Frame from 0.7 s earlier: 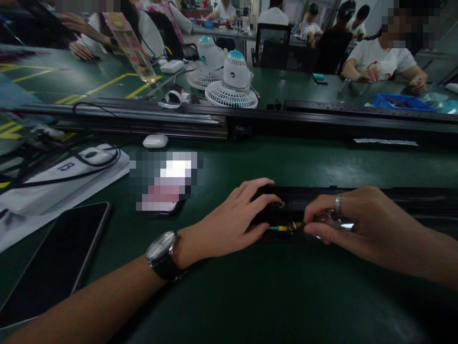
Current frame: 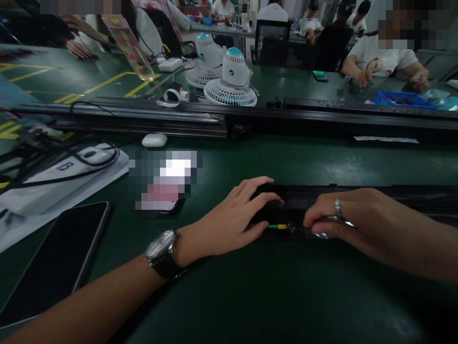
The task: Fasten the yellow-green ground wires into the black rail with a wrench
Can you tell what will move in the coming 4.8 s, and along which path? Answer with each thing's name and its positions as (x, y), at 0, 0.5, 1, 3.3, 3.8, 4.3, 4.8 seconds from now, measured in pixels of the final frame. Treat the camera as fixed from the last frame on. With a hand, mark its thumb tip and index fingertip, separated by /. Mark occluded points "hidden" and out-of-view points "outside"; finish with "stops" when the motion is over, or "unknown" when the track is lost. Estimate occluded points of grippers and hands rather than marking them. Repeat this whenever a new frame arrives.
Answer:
silver combination wrench: (323, 225) (323, 231) (322, 225) (317, 202) (322, 200) (326, 197) (335, 205)
left hand: (265, 224)/(281, 203) (264, 223)/(280, 202) (264, 224)/(281, 203) (265, 226)/(281, 203) (263, 227)/(279, 203) (275, 219)/(279, 211) (276, 220)/(282, 216)
right hand: (314, 233)/(307, 239) (317, 240)/(313, 247) (324, 229)/(318, 231) (330, 205)/(316, 209) unknown

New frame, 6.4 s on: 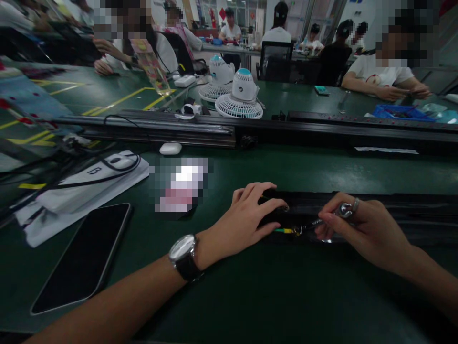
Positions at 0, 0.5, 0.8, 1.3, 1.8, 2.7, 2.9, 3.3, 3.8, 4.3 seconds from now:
silver combination wrench: (325, 219) (321, 215) (318, 213) (311, 215) (313, 228) (325, 210) (320, 212) (314, 211) (311, 218) (319, 221)
right hand: (321, 220)/(320, 222) (318, 210)/(317, 220) (316, 210)/(313, 219) (307, 221)/(304, 228) (320, 235)/(315, 247) (313, 219)/(316, 222) (308, 222)/(311, 225) (305, 219)/(304, 223) (307, 227)/(299, 234) (312, 239)/(307, 240)

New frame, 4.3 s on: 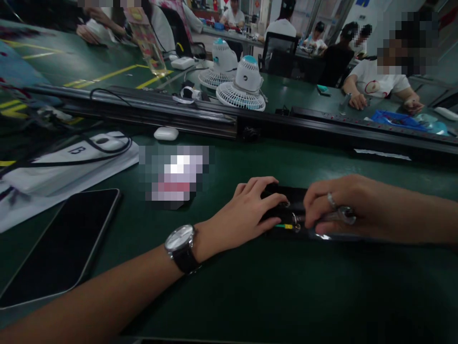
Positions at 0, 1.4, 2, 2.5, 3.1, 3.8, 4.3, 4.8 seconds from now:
silver combination wrench: (325, 217) (314, 213) (312, 209) (309, 212) (317, 234) (320, 207) (311, 209) (310, 221)
right hand: (318, 235)/(312, 235) (304, 221)/(306, 229) (301, 213)/(306, 222) (299, 220)/(302, 225) (319, 238)/(316, 252) (311, 205)/(311, 214) (299, 212)/(303, 220) (305, 234)/(303, 236)

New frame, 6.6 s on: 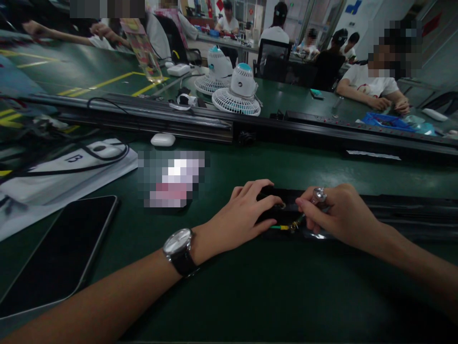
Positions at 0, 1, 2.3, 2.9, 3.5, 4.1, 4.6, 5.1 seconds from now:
silver combination wrench: (308, 208) (305, 209) (307, 217) (309, 212) (307, 218) (319, 233) (328, 210) (313, 205)
right hand: (297, 204)/(299, 216) (293, 209)/(296, 219) (297, 221)/(296, 225) (298, 215)/(301, 225) (298, 228)/(298, 232) (318, 241)/(316, 251) (317, 209)/(322, 215) (300, 204)/(303, 214)

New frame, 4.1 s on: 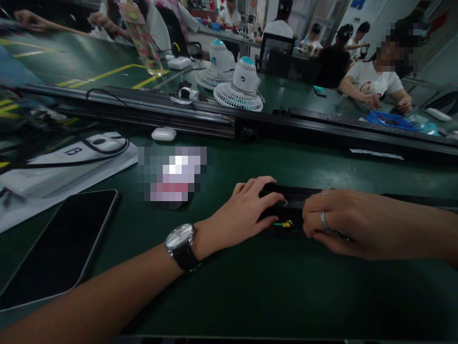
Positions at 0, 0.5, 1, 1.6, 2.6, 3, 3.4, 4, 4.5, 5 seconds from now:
silver combination wrench: (322, 230) (331, 208) (316, 202) (309, 207) (306, 207) (303, 207) (305, 207) (304, 215) (310, 225) (309, 217)
right hand: (320, 238)/(318, 248) (321, 206)/(325, 213) (303, 201)/(306, 211) (297, 209)/(300, 214) (294, 206)/(296, 211) (290, 207)/(296, 211) (292, 208)/(295, 210) (294, 227)/(296, 225) (309, 235)/(312, 239) (304, 225)/(306, 229)

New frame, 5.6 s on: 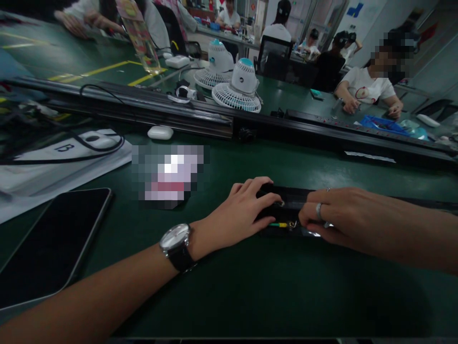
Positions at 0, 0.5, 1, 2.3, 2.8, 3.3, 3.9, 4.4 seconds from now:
silver combination wrench: (313, 225) (314, 227) (319, 222) (324, 216) (323, 222) (324, 223) (326, 228) (341, 212)
right hand: (313, 232)/(308, 235) (317, 231)/(311, 238) (324, 226)/(313, 228) (319, 220)/(311, 220) (317, 228)/(308, 224) (320, 230)/(303, 228) (328, 235)/(307, 239) (335, 219)/(327, 222)

